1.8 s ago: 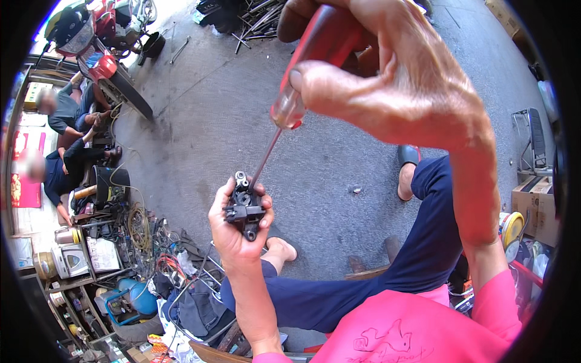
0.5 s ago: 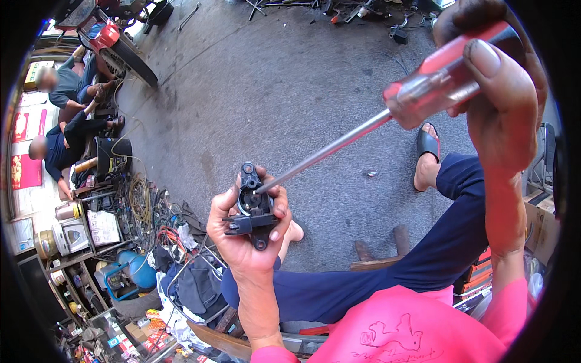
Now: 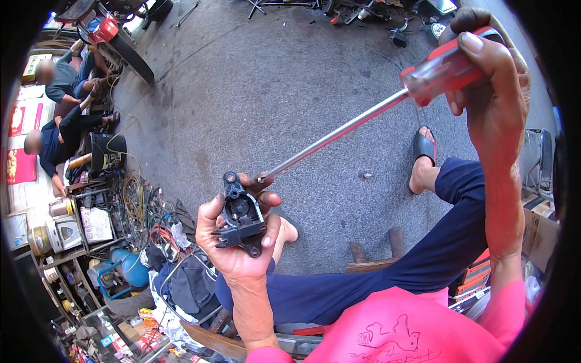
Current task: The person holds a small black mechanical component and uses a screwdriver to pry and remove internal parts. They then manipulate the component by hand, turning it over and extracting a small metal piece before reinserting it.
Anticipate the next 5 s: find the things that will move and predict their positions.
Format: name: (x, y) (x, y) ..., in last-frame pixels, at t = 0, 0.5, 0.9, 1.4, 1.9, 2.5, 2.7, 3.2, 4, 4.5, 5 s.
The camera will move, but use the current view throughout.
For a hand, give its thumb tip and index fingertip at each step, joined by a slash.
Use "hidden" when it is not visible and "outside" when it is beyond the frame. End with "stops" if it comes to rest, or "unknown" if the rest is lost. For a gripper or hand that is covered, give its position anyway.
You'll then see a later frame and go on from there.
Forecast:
red-handled screwdriver: (414, 89) (392, 107) (425, 85) (392, 159) (390, 152) (384, 148) (371, 168) (337, 228) (340, 248) (312, 227) (305, 228)
black mechanical housing: (241, 215) (238, 217) (232, 221) (236, 227) (234, 229) (221, 236) (214, 240) (183, 243) (195, 235) (173, 235) (181, 233)
left hand: (210, 198)/(246, 178) (209, 200)/(242, 179) (200, 204)/(238, 184) (198, 206)/(232, 186) (196, 211)/(228, 190) (184, 236)/(204, 201) (178, 244)/(194, 210) (142, 250)/(166, 218) (154, 224)/(179, 212) (136, 226)/(155, 215) (145, 227)/(163, 218)
right hand: (477, 44)/(452, 30) (452, 56)/(431, 35) (490, 43)/(459, 34) (483, 114)/(456, 63) (468, 88)/(441, 55) (449, 85)/(427, 59) (459, 117)/(431, 69) (389, 258)/(381, 200) (365, 265)/(350, 229) (328, 210)/(322, 216) (331, 233)/(312, 197)

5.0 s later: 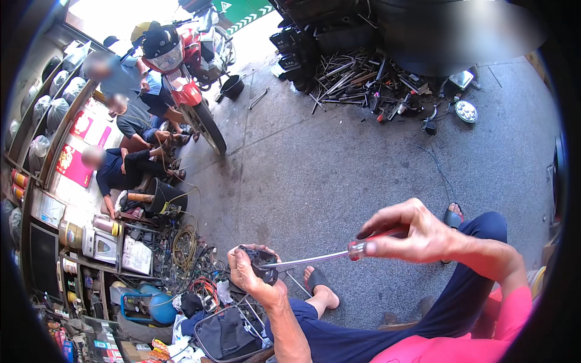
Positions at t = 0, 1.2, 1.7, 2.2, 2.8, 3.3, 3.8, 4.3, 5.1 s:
red-handled screwdriver: (354, 250) (347, 279) (357, 279) (357, 275) (360, 285) (362, 289) (361, 286) stops
black mechanical housing: (260, 264) (250, 277) (260, 272) (259, 271) (260, 270) (263, 270) stops
left hand: (233, 252)/(247, 251) (214, 274)/(239, 259) (225, 267)/(253, 253) (222, 266)/(250, 252) (220, 266)/(250, 253) (222, 266)/(253, 253) (224, 266)/(255, 253) (221, 266)/(253, 253) (226, 262)/(257, 248)
right hand: (368, 249)/(359, 236) (384, 313)/(386, 246) (391, 320)/(401, 251) (395, 311)/(401, 245) (399, 317)/(407, 268) (401, 326)/(409, 272) (392, 325)/(404, 267) (396, 318)/(407, 263) (398, 326)/(405, 260)

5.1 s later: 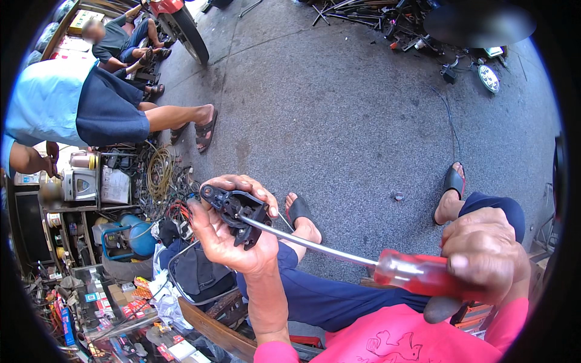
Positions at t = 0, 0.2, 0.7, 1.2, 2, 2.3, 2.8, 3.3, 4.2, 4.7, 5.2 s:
red-handled screwdriver: (383, 267) (384, 271) (383, 269) (383, 263) (387, 265) (388, 261) (391, 255) (399, 246) (401, 250) (403, 243) (398, 268)
left hand: (185, 206)/(227, 185) (185, 208)/(227, 190) (185, 208)/(227, 190) (186, 207)/(228, 189) (181, 207)/(227, 189) (182, 211)/(227, 192) (186, 209)/(228, 186) (181, 214)/(228, 188) (177, 218)/(229, 191) (175, 220)/(227, 191) (178, 225)/(227, 193)
right hand: (411, 331)/(460, 261) (408, 328)/(462, 263) (407, 327)/(459, 255) (413, 332)/(459, 247) (424, 324)/(455, 265) (426, 317)/(460, 258) (429, 302)/(463, 249) (432, 286)/(475, 237) (441, 295)/(478, 234) (443, 282)/(478, 228) (424, 318)/(471, 272)

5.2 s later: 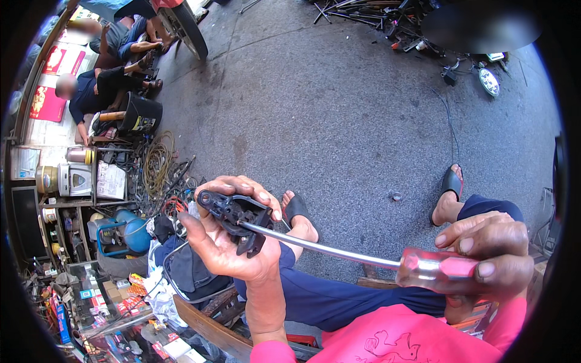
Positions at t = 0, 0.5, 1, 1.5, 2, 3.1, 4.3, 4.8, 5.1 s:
red-handled screwdriver: (405, 268) (401, 284) (397, 266) (345, 320) (356, 306) (367, 326) (360, 333) (350, 318) (354, 315)
black mechanical housing: (238, 219) (239, 218) (237, 215) (220, 215) (235, 201) (209, 235) (208, 238) (212, 222) (218, 217)
left hand: (176, 221)/(229, 188) (174, 226)/(229, 186) (174, 219)/(224, 185) (165, 220)/(205, 191) (179, 203)/(218, 175) (152, 253)/(190, 209) (154, 253)/(187, 212) (155, 239)/(196, 198) (185, 194)/(211, 169)
right hand: (429, 318)/(478, 272) (424, 335)/(483, 290) (428, 307)/(482, 237) (400, 355)/(515, 232) (420, 329)/(537, 249) unknown

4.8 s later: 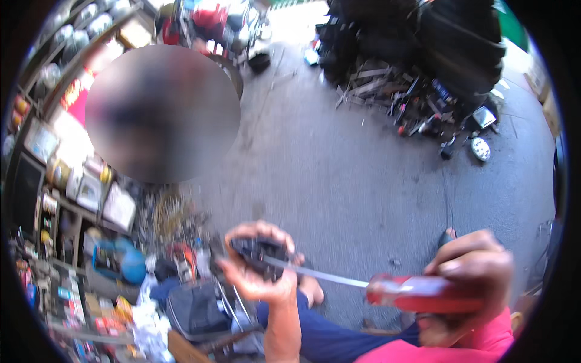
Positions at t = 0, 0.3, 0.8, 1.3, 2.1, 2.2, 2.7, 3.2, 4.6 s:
red-handled screwdriver: (376, 288) (377, 285) (379, 278) (381, 270) (393, 294) (398, 297) (392, 296) (395, 286) (419, 187)
black mechanical housing: (261, 255) (264, 252) (268, 248) (272, 244) (258, 264) (259, 262) (259, 261) (262, 259) (242, 260)
left hand: (205, 263)/(250, 235) (230, 235)/(258, 218) (227, 230)/(250, 219) (238, 239)/(268, 225) (204, 268)/(247, 239) (201, 269)/(247, 238) (205, 265)/(246, 239) (207, 263)/(247, 238) (195, 253)/(231, 237)
right hand: (404, 333)/(456, 267) (404, 287)/(422, 238) (393, 281)/(412, 250) (414, 295)/(452, 253) (405, 348)/(456, 292) (412, 348)/(453, 304) (414, 347)/(452, 300) (411, 354)/(455, 287) (464, 170)/(458, 148)

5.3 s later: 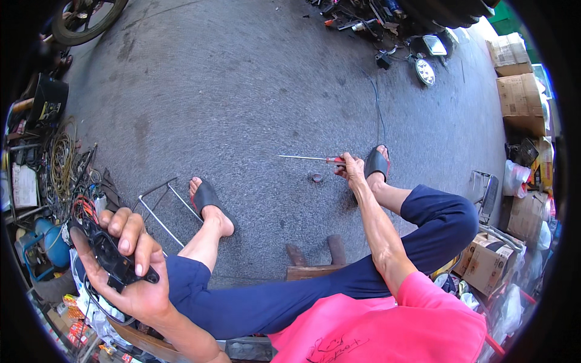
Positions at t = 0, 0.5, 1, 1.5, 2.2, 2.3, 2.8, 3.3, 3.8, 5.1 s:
black mechanical housing: (113, 258) (128, 230) (178, 202) (209, 241) (271, 229) (279, 228) (250, 226) (257, 249) (258, 255) (247, 227)
small dark round disc with tabs: hidden hidden hidden (205, 236) (275, 226) (286, 224) (342, 211) (330, 211) (328, 223) (361, 235)
left hand: (74, 231)/(103, 216) (92, 200)/(133, 187) (125, 163)/(183, 158) (153, 190)/(212, 196) (218, 190)/(268, 193) (220, 191)/(271, 191) (196, 171)/(259, 186) (195, 188)/(269, 211) (197, 193)/(269, 218) (210, 184)/(255, 193)
right hand: (343, 153)/(340, 157) (341, 158)/(337, 164) (341, 161)/(338, 168) (366, 103)/(367, 111) (303, 234)/(305, 215) (306, 234)/(309, 217) (355, 216)/(347, 215) (355, 204)/(328, 210) (350, 215)/(327, 216) (384, 224)/(364, 222)

